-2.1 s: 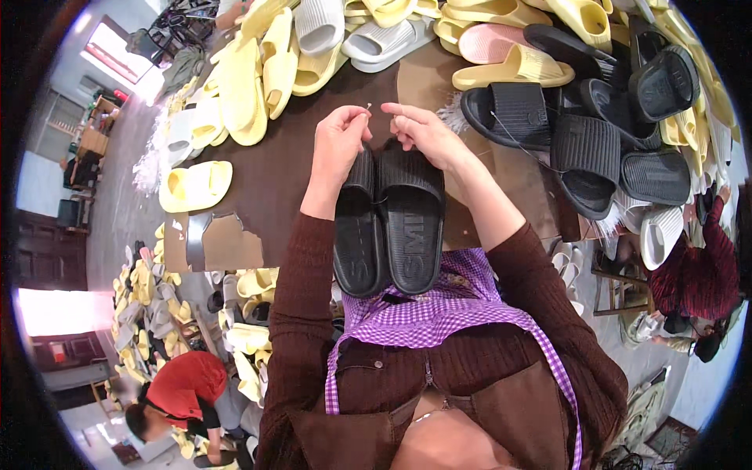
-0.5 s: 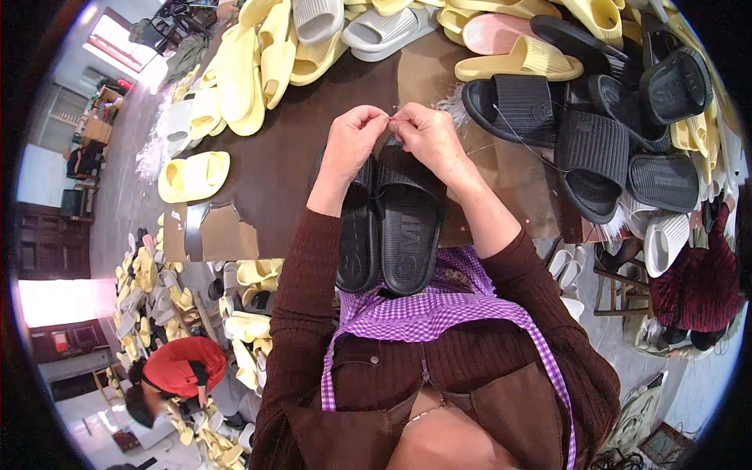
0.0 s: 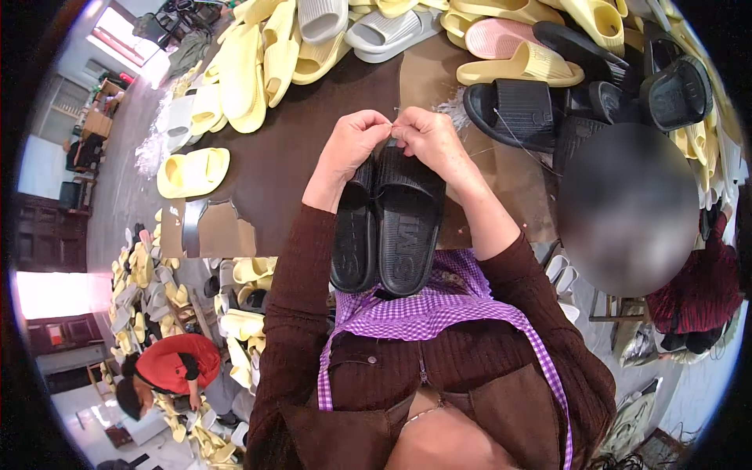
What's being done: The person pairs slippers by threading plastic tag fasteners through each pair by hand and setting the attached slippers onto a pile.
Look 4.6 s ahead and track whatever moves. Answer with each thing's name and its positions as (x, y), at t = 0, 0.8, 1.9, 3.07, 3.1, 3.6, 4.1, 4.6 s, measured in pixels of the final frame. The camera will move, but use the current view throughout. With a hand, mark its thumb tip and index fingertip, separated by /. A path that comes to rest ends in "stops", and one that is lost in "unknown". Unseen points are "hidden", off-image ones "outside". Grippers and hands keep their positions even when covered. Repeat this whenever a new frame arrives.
black ribbed slipper: (355, 223) (340, 209) hidden hidden hidden hidden hidden hidden
yellow ribbed slipper: (186, 175) (186, 175) (186, 175) (193, 169) (195, 165) (318, 147) (281, 150) (303, 161)
yellow ribbed slipper: (200, 172) (200, 172) (200, 172) (210, 165) (213, 161) (343, 158) (330, 173) (379, 164)
left hand: (388, 127)/(393, 125) (342, 261)/(341, 262) (343, 208)/(352, 204) (192, 174)/(183, 179) (194, 173)/(184, 176) (301, 161)/(274, 149) (269, 162)/(245, 148) (272, 157)/(253, 133)
right hand: (399, 129)/(398, 127) (432, 251)/(431, 240) unknown

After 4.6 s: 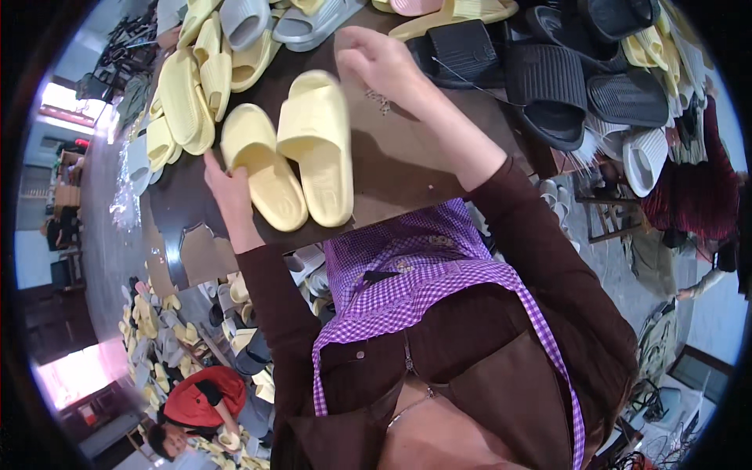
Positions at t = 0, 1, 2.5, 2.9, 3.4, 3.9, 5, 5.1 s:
thin plastic tag fastener: hidden (426, 153) (250, 223) (362, 186) (350, 209) (314, 179) (311, 131) (310, 130)
left hand: (231, 171)/(207, 155) (420, 156)/(417, 152) (234, 238)/(225, 234) (347, 200)/(344, 187) (334, 224)/(332, 219) (308, 213)/(305, 213) (317, 153)/(310, 158) (318, 149)/(311, 156)
right hand: (345, 66)/(342, 51) (435, 152)/(427, 143) (412, 159)/(413, 152) (387, 175)/(385, 169) (393, 176)/(381, 156) (479, 140)/(474, 126) (333, 84)/(330, 79) (322, 75)/(322, 71)

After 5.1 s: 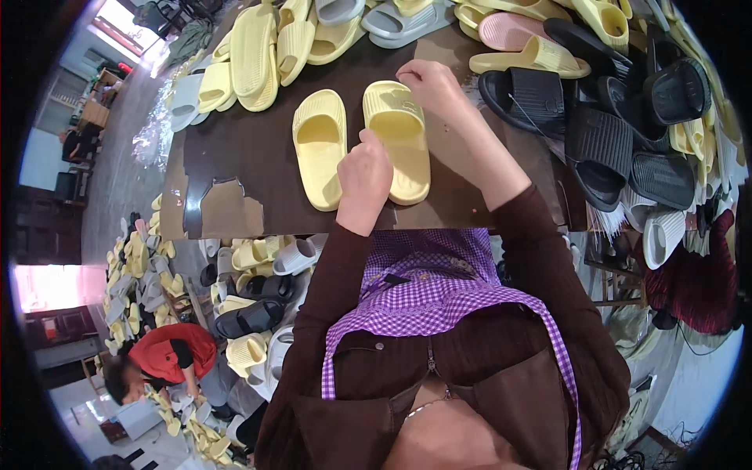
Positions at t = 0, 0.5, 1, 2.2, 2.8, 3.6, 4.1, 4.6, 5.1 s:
yellow ribbed slipper: (321, 149) (321, 149) (321, 149) (347, 162) (367, 163) stops
thin plastic tag fastener: (378, 122) (372, 125) (370, 72) (318, 96) (335, 76) (388, 80) (394, 81) (395, 87) (395, 96)
left hand: (380, 143)/(372, 147) (379, 146)/(372, 153) (357, 140)/(351, 137) (375, 151)/(364, 150) (354, 135)/(351, 131) (381, 94)/(379, 88) (382, 88)/(387, 90) (382, 88)/(387, 91) (388, 96)/(389, 99)
right hand: (407, 76)/(406, 71) (368, 86)/(375, 86) (372, 82)/(371, 79) (329, 108)/(330, 107) (349, 85)/(349, 83) (391, 89)/(388, 88) (408, 86)/(402, 82) (406, 91)/(402, 89) (402, 96)/(398, 94)

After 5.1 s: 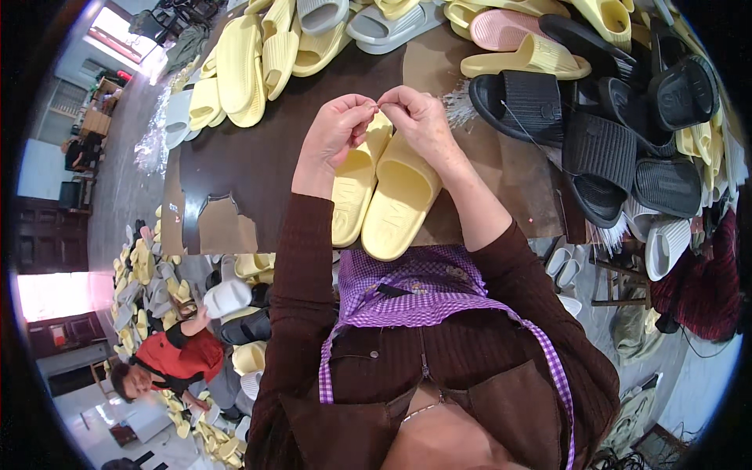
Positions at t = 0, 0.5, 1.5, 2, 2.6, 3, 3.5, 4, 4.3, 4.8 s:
yellow ribbed slipper: (355, 180) (355, 180) (348, 145) hidden hidden hidden hidden hidden hidden hidden
yellow ribbed slipper: (402, 192) (402, 192) (357, 136) hidden hidden hidden hidden hidden hidden hidden
yellow slipper with bear emblem: (239, 65) (239, 65) (239, 65) (239, 65) (239, 65) (240, 64) (225, 70) (345, 186) (354, 199) (315, 196)
yellow slipper with bear emblem: (249, 88) (249, 88) (249, 88) (249, 88) (249, 88) (249, 84) (232, 93) (372, 151) (382, 165) (362, 163)
thin plastic tag fastener: (377, 107) (406, 90) hidden hidden hidden hidden hidden hidden hidden hidden
left hand: (371, 105)/(373, 108) (319, 165)/(308, 155) (348, 179)/(336, 163) (339, 187)/(345, 179) (353, 171)/(353, 159) (229, 86)/(217, 87) (218, 101)/(210, 99) (329, 239)/(326, 228) (331, 254)/(323, 243) (266, 244)/(273, 235)
right hand: (386, 105)/(383, 103) (427, 153)/(421, 137) (393, 175)/(388, 160) unknown

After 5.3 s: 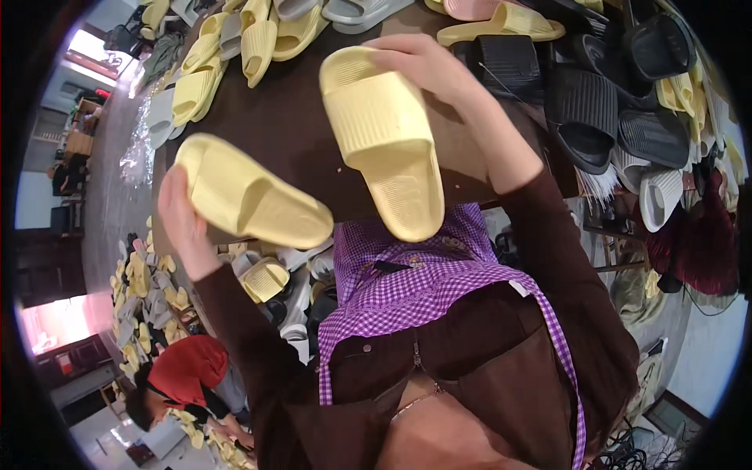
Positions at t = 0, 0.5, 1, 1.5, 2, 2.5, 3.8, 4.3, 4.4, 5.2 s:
yellow slipper with bear emblem: (253, 194) (299, 158) stops
thin plastic tag fastener: hidden hidden hidden hidden (393, 72) hidden (377, 219) (354, 146) (360, 136) (395, 191)
left hand: (182, 169)/(187, 161) (273, 116)/(265, 105) (325, 128)/(319, 116) (404, 81)/(402, 73) (382, 74)/(379, 75) (245, 106)/(244, 105) (350, 247)/(350, 244) (345, 166)/(352, 157) (349, 163)/(357, 158) (384, 187)/(389, 194)
right hand: (376, 56)/(367, 51) (394, 60)/(392, 50) (412, 61)/(411, 58) (406, 75)/(403, 73) (408, 78)/(408, 75) (418, 79)/(415, 73) (421, 57)/(396, 71) (356, 149)/(369, 181) (356, 162)/(375, 193) (413, 204)/(416, 227)

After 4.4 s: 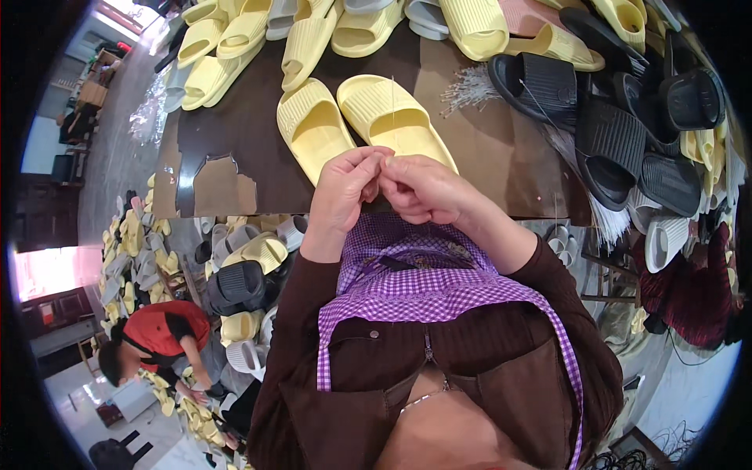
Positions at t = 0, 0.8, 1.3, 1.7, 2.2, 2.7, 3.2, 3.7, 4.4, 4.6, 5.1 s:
yellow slipper with bear emblem: (318, 139) (318, 139) (318, 139) (318, 139) (318, 139) (318, 139) (318, 139) (318, 139) (328, 162) (330, 165) (332, 167)
yellow slipper with bear emblem: (396, 133) (396, 133) (396, 133) (396, 133) (403, 145) (395, 159) stops
thin plastic tag fastener: (391, 129) (416, 191) (414, 128) (401, 125) (366, 73) (386, 57) (379, 58) (322, 66) (329, 75) (314, 88) (309, 99)
left hand: (375, 155)/(384, 151) (405, 185)/(409, 193) (407, 135)/(414, 139) (405, 131)/(411, 138) (407, 112)/(412, 115) (386, 146)/(395, 140) (342, 153)/(352, 151) (331, 165)/(336, 168) (336, 142)/(343, 141) stops
right hand: (385, 156)/(398, 191) (432, 207)/(432, 231) (408, 72)/(403, 70) (380, 70)/(380, 70) (370, 83)/(384, 82) (384, 69)/(395, 73) (379, 66)/(388, 73) (327, 71)/(331, 74) (339, 85)/(345, 94) (326, 94)/(334, 103) (315, 100)/(320, 110)

